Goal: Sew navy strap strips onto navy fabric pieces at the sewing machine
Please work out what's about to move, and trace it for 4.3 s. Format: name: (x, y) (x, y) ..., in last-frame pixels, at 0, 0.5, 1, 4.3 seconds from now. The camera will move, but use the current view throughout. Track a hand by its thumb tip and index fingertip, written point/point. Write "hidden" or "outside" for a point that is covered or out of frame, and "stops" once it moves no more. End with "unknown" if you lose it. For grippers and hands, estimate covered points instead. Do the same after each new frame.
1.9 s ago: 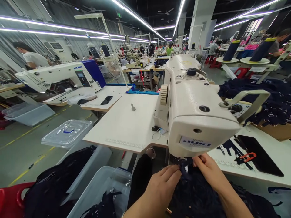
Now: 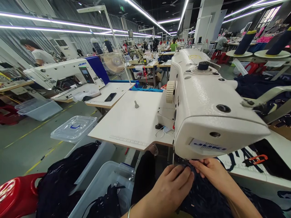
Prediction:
navy patterned fabric piece: (205, 196) (203, 193) (203, 192) (201, 180)
navy strap strip with slider: (218, 160) (231, 164) (230, 165) hidden
left hand: (188, 187)/(194, 174) (191, 190)/(194, 174) (193, 186)/(195, 171) (196, 179)/(190, 164)
right hand: (189, 159)/(197, 173) (191, 158)/(189, 161) (193, 156)/(189, 159) unknown

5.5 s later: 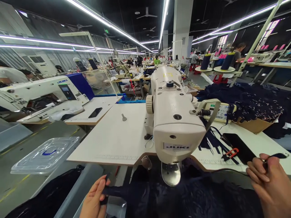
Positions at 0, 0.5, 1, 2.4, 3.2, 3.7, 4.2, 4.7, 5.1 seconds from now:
navy patterned fabric piece: (186, 197) (177, 211) (179, 215) outside (184, 217) (179, 208) (186, 204) (189, 198) (191, 197)
navy strap strip with slider: (275, 157) (177, 187) (177, 191) (183, 184) (196, 192) (180, 170) (179, 167) stops
left hand: (106, 179)/(105, 178) (171, 188)/(171, 189) (171, 192)/(177, 193) (178, 198)/(176, 197) (179, 199)/(178, 199) (169, 183)/(165, 177) (177, 196)/(179, 181) (178, 185)/(176, 173) (178, 184)/(175, 168)
right hand: (260, 153)/(252, 162) (179, 188)/(177, 187) (181, 192)/(176, 195) (184, 198)/(179, 192) (184, 193)/(182, 195) (175, 176)/(175, 174) (177, 168)/(176, 161) (177, 157)/(173, 158) (174, 154)/(172, 157)

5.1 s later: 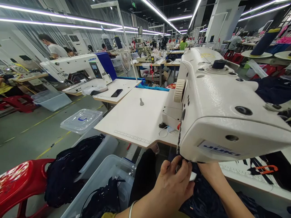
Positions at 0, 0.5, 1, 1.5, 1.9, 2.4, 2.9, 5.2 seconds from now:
navy patterned fabric piece: (205, 196) (204, 197) (198, 206) (197, 209) (193, 200) (199, 199) (204, 196) (173, 194)
navy strap strip with slider: (195, 165) (194, 165) (211, 182) (220, 195) (202, 168) (194, 165) hidden hidden
left hand: (192, 179)/(191, 164) (196, 188)/(197, 178) (194, 180)/(192, 181) (195, 183)/(197, 184) (188, 178)/(189, 172) (185, 183)/(193, 176) (192, 180)/(192, 165) (127, 167)/(131, 163)
right hand: (192, 149)/(187, 151) (196, 165)/(197, 170) (202, 183)/(199, 183) (201, 189)/(198, 192) (194, 172)/(192, 170) (197, 159)/(194, 157) (191, 149)/(188, 151) (187, 203)/(187, 211)

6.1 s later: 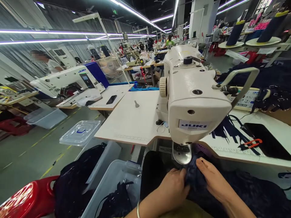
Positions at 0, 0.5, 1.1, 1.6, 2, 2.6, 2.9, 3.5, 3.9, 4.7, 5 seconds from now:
navy patterned fabric piece: (196, 182) (196, 171) (183, 172) (193, 172) (194, 173) (195, 171) (193, 170) (197, 170) (192, 171) stops
left hand: (191, 185)/(187, 180) (199, 209)/(192, 171) (173, 152)/(171, 148) (182, 161)/(187, 152) (181, 159)/(185, 149) (182, 159)/(185, 149) (181, 158)/(183, 149) (192, 169)/(186, 149) (182, 163)/(185, 150) stops
right hand: (194, 157)/(196, 169) (184, 183)/(183, 190) (184, 152)/(186, 153) (189, 143)/(191, 147) (190, 142)/(191, 149) (191, 142)/(188, 147) (190, 143)/(188, 147) (191, 142)/(192, 149) (190, 145)/(190, 145) (190, 142)/(192, 148) (191, 143)/(192, 150)

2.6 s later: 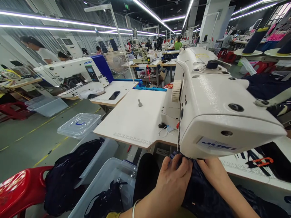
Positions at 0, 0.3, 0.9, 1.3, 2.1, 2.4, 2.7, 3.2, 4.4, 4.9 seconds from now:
navy patterned fabric piece: (201, 188) (198, 186) (203, 187) (198, 187) (200, 189) (199, 189) (199, 188) (199, 186) (206, 193) (205, 194)
navy strap strip: hidden hidden hidden hidden hidden hidden hidden hidden (234, 146) (244, 144)
left hand: (187, 172)/(191, 161) (186, 171)/(189, 160) (200, 186)/(193, 162) (188, 177)/(191, 163) (188, 177)/(190, 163) (190, 178)/(191, 163) (189, 175)/(189, 163) (187, 174)/(190, 162) (186, 162)/(181, 162) unknown
right hand: (197, 153)/(193, 157) (196, 154)/(192, 157) (197, 153)/(197, 161) (197, 156)/(195, 157) (197, 153)/(197, 160) (197, 154)/(198, 162) (194, 153)/(193, 156) (196, 156)/(188, 159) (232, 144)/(233, 147) (240, 144)/(237, 147)

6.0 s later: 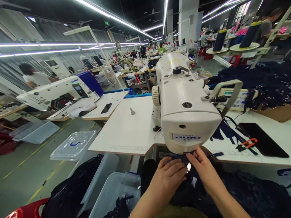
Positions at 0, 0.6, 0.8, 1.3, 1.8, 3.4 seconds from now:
navy patterned fabric piece: (191, 191) (191, 189) (191, 189) (197, 184) (200, 182) (197, 181)
navy strap strip: (207, 156) (208, 155) (209, 155) (214, 153) (211, 151) (207, 151)
left hand: (185, 176)/(190, 170) (185, 174)/(190, 169) (186, 174)/(191, 169) (189, 175)/(188, 165) (192, 174)/(188, 159) (191, 177)/(186, 162)
right hand: (187, 151)/(186, 151) (189, 152)/(189, 153) (189, 152)/(190, 156) (187, 147)/(184, 147) (185, 147)/(183, 148) (183, 145)/(183, 148)

